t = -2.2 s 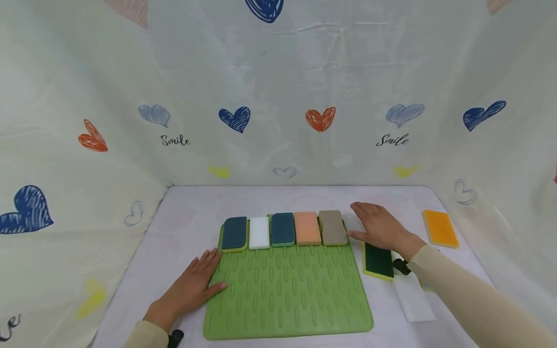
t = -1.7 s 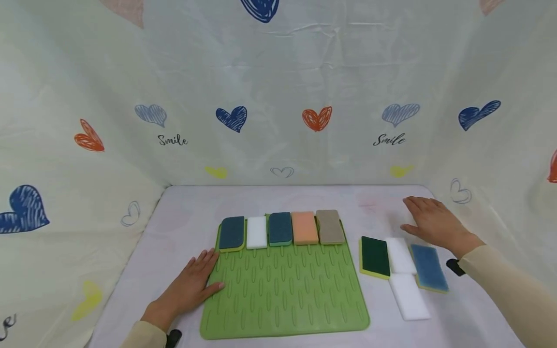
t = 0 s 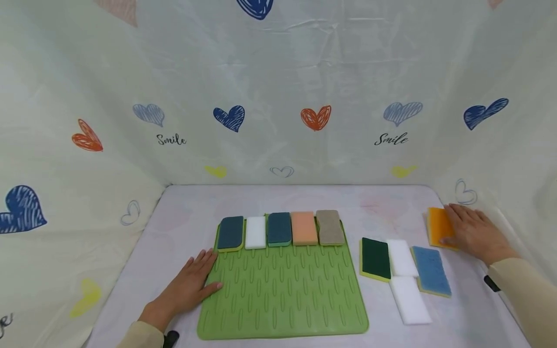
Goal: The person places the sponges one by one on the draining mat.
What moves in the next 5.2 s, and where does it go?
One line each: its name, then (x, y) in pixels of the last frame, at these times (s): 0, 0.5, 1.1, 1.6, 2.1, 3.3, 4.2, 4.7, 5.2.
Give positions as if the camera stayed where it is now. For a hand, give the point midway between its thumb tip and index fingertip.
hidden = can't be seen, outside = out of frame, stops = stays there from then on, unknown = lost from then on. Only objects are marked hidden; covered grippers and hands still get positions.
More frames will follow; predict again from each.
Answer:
orange sponge: (443, 227) (445, 228) (437, 216) (395, 209) (351, 215) (231, 285) (223, 293) stops
right hand: (447, 228) (452, 235) (442, 220) (399, 213) (353, 219) (227, 288) (219, 297) (223, 286) (276, 253)

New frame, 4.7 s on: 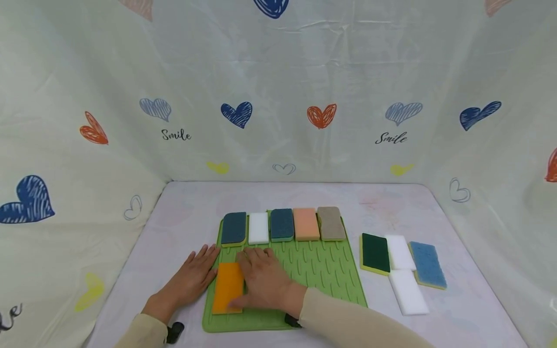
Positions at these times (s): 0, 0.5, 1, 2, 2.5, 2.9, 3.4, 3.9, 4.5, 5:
dark green and yellow sponge: (375, 253) (375, 253) (375, 253) (375, 250) (373, 236) (369, 233) (359, 232) (345, 234) (312, 248) (273, 274)
right hand: (229, 280) (280, 247) (349, 236) (376, 253) (374, 237) (371, 235) (362, 235) (347, 237) (310, 252) (270, 278)

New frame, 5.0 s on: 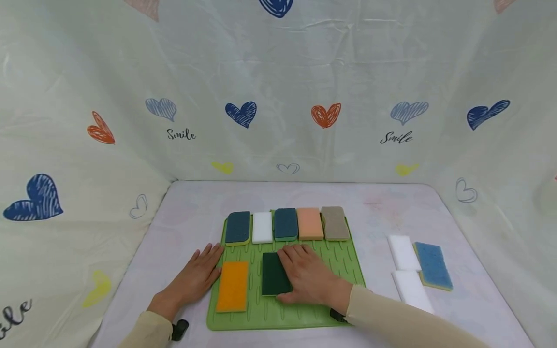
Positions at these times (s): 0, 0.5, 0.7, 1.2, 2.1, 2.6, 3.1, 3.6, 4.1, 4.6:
dark green and yellow sponge: (277, 274) (266, 282) stops
right hand: (274, 277) (263, 285) (263, 285) (262, 285) (358, 242) (407, 251) (409, 252) (407, 251) (403, 248) (400, 248)

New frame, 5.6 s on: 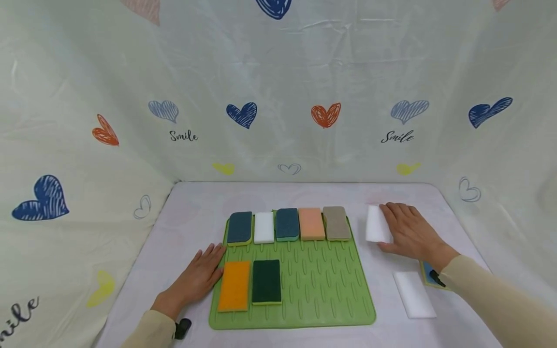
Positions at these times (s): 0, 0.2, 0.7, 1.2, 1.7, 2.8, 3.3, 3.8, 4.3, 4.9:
white sponge: (379, 223) (370, 225) (342, 238) (313, 261) (298, 276) (295, 280) stops
right hand: (380, 227) (372, 228) (343, 241) (311, 263) (296, 277) (291, 282) (292, 281) (328, 260) (388, 271) (413, 298)

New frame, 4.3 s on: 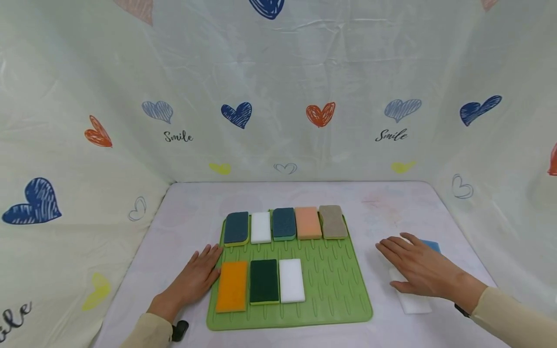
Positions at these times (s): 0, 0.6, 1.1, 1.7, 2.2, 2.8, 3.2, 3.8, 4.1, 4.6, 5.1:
white sponge: (413, 301) (412, 292) (410, 288) (404, 260) (393, 250) (377, 247) (362, 249) (335, 265) (325, 273) (316, 277) (316, 278)
right hand: (384, 268) (409, 294) (406, 290) (402, 262) (391, 254) (373, 250) (359, 252) (331, 268) (321, 274) (312, 280) (311, 280)

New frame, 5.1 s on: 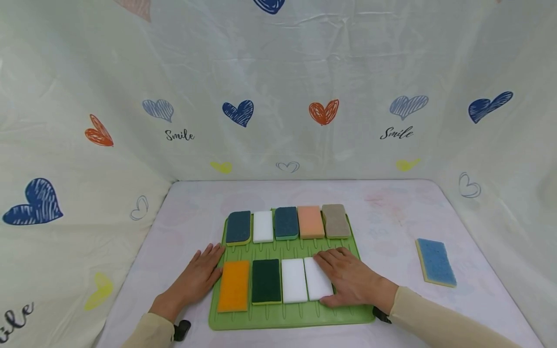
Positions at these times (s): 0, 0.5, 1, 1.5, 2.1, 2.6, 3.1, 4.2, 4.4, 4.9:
light blue and yellow sponge: (436, 262) (436, 262) (436, 262) (436, 262) (441, 265) (436, 254) (435, 253) (413, 236) (406, 236) (382, 250)
right hand: (314, 280) (320, 274) (358, 257) (414, 261) (439, 265) (433, 256) (433, 257) (412, 239) (405, 239) (379, 250)

